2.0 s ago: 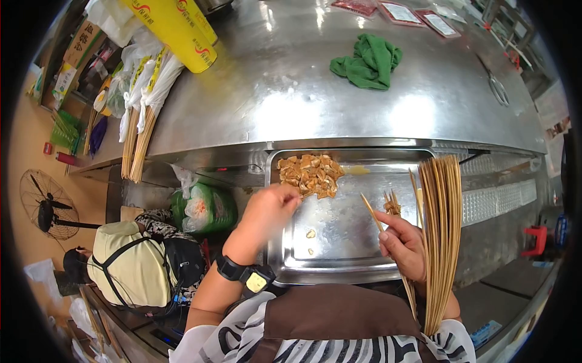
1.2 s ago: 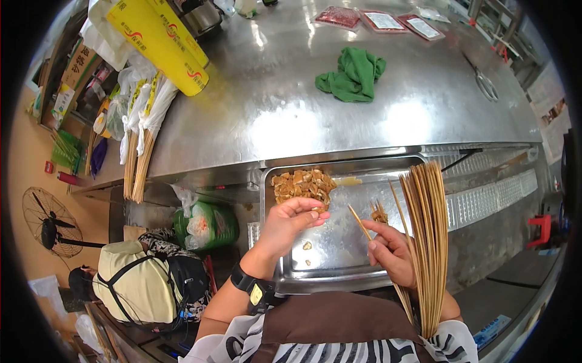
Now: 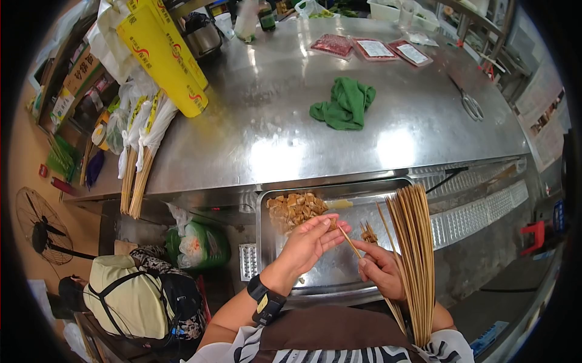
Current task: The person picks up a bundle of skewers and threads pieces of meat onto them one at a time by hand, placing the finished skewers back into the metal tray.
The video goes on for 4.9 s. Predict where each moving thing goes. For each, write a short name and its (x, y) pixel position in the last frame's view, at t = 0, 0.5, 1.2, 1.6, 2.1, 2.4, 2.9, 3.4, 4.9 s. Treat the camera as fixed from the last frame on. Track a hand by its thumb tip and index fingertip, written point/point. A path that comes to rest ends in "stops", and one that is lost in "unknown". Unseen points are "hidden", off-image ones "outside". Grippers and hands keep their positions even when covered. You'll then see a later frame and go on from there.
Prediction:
small piece of marinated meat: (334, 222) (337, 220) (342, 224) (345, 225) stops
left hand: (327, 220)/(337, 217) (332, 219)/(340, 219) (332, 227)/(339, 224) (334, 226)/(342, 221) (338, 228)/(344, 220) (340, 227)/(346, 219) (339, 226)/(346, 220) (339, 226)/(345, 219) (343, 222)/(348, 215)
right hand: (363, 263)/(353, 243) (363, 262)/(355, 242) (365, 260)/(358, 243) (366, 257)/(360, 242) (368, 252)/(364, 245) stops

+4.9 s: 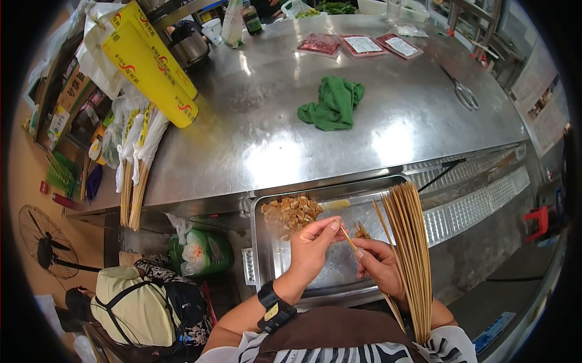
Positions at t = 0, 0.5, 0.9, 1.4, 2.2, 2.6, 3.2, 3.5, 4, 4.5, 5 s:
single bamboo skewer: hidden hidden hidden hidden hidden hidden hidden hidden hidden (385, 242) (373, 252)
small piece of marinated meat: (339, 224) (342, 226) (339, 225) (338, 226) (344, 228) (344, 226) (346, 230) (351, 237) (355, 244) hidden hidden
left hand: (334, 225)/(339, 218) (338, 228)/(340, 221) (333, 222)/(337, 216) (331, 221)/(341, 222) (337, 224)/(346, 228) (334, 224)/(347, 221) (339, 226)/(348, 225) (343, 232)/(354, 232) (347, 235)/(355, 236) (368, 224)/(362, 200) (358, 227)/(351, 205)
right hand: (359, 254)/(351, 242) (361, 255)/(353, 243) (359, 257)/(351, 244) (359, 257)/(350, 243) (359, 254)/(365, 249) (360, 252)/(366, 248) (360, 253)/(366, 250) (361, 252)/(366, 249) (362, 254)/(363, 246) (342, 282)/(336, 274) (351, 267)/(346, 263)

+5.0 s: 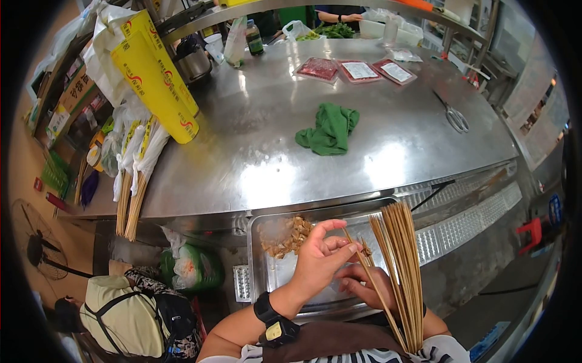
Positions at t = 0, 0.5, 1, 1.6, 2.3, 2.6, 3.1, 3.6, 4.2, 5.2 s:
bundle of bamboo skewers: (404, 272) (410, 272) (415, 271) (410, 271) (411, 273) (411, 272) (410, 265) (411, 271) (408, 271) (406, 267)
single bamboo skewer: (366, 268) (362, 274) (366, 274) (361, 280) (365, 279) (367, 279) (366, 275) (362, 274) stops
small piece of marinated meat: hidden hidden hidden hidden hidden hidden hidden (328, 229) (331, 235) (339, 237)
left hand: (352, 245)/(346, 226) (344, 250)/(340, 232) (293, 242)/(294, 238) (307, 253)/(307, 246) (323, 245)/(324, 244) (333, 236)/(331, 227) (339, 230)/(336, 226) (326, 230)/(326, 225) (326, 232)/(329, 228) (337, 237)/(338, 232)
right hand: (345, 283)/(340, 279) (362, 264)/(350, 267) (364, 269)/(357, 257) (356, 272)/(350, 258) (359, 271)/(353, 254) (361, 270)/(355, 253) (361, 267)/(355, 252) (358, 270)/(351, 253) (353, 273)/(346, 256) (356, 265)/(348, 251)

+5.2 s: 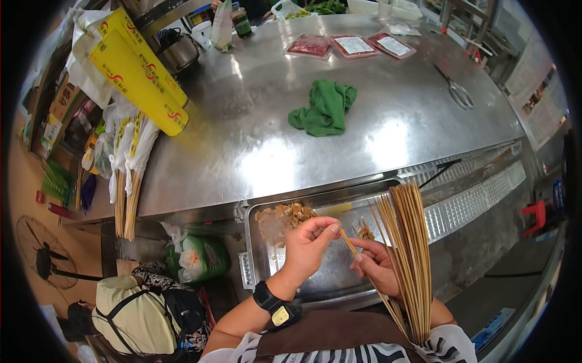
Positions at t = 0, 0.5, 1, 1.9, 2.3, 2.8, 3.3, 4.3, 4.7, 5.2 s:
single bamboo skewer: hidden hidden hidden hidden hidden (381, 259) (365, 269) (363, 262) (362, 262) (357, 264)
single bamboo skewer: hidden hidden hidden hidden hidden hidden (381, 258) (372, 263) (372, 265) (369, 266)
small piece of marinated meat: (338, 227) (336, 228) (337, 230) (348, 246) hidden hidden hidden hidden hidden hidden
small piece of marinated meat: hidden hidden hidden hidden hidden hidden hidden hidden (307, 237) (323, 232)
left hand: (336, 227)/(337, 221) (329, 222)/(334, 220) (332, 225)/(340, 228) (343, 238)/(348, 241) (356, 229)/(353, 207) (368, 230)/(362, 215) (346, 241)/(338, 219) (302, 241)/(298, 238) (304, 236)/(308, 233) (315, 228)/(321, 222)
right hand: (357, 257)/(349, 241) (355, 263)/(348, 243) (355, 264)/(352, 248) (358, 266)/(358, 252) (346, 282)/(338, 276) (345, 281)/(339, 274) (366, 255)/(354, 252) (359, 258)/(352, 243) (358, 260)/(353, 244) (353, 264)/(345, 251)

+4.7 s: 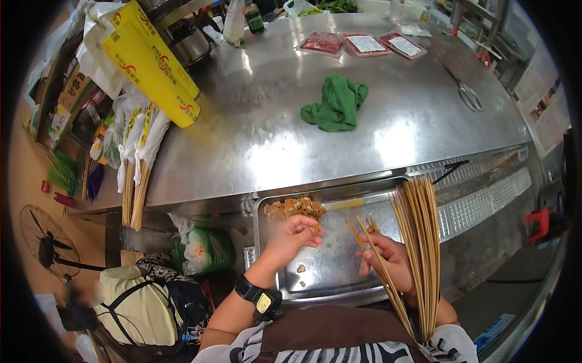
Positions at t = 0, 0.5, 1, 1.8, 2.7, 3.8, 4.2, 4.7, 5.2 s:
small piece of marinated meat: (316, 231) (333, 225) (334, 222) (341, 219) (341, 223) (345, 219) stops
left hand: (313, 229)/(317, 227) (325, 221)/(331, 215) (329, 215)/(330, 217) (335, 216)/(336, 213) (333, 223)/(339, 217) (337, 218)/(342, 218) (344, 223)/(349, 221) (339, 214)/(341, 213) (340, 218)/(349, 220)
right hand: (366, 254)/(361, 238) (361, 258)/(354, 245) (359, 262)/(351, 246) unknown

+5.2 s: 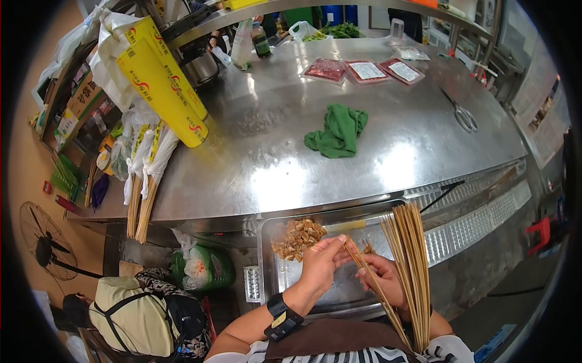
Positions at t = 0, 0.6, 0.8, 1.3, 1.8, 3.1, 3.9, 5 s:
bundle of bamboo skewers: (412, 272) (411, 272) (412, 269) (415, 249) (415, 257) (392, 242) (414, 247) (419, 264)
single bamboo skewer: (372, 276) (371, 277) (372, 275) (365, 261) (364, 273) (337, 264) (361, 261) (371, 268)
left hand: (340, 238)/(348, 240) (347, 247)/(353, 251) (349, 251)/(355, 254) (349, 252)/(353, 253) (351, 249)/(357, 233) (322, 247)/(330, 242) (340, 241)/(345, 236) (303, 245)/(303, 240)
right hand: (360, 272)/(354, 255) (361, 270)/(366, 262) (361, 269)/(368, 263) (375, 265)/(367, 262) (361, 276)/(351, 273) (344, 270)/(338, 261) (365, 266)/(355, 255) (369, 266)/(361, 252)

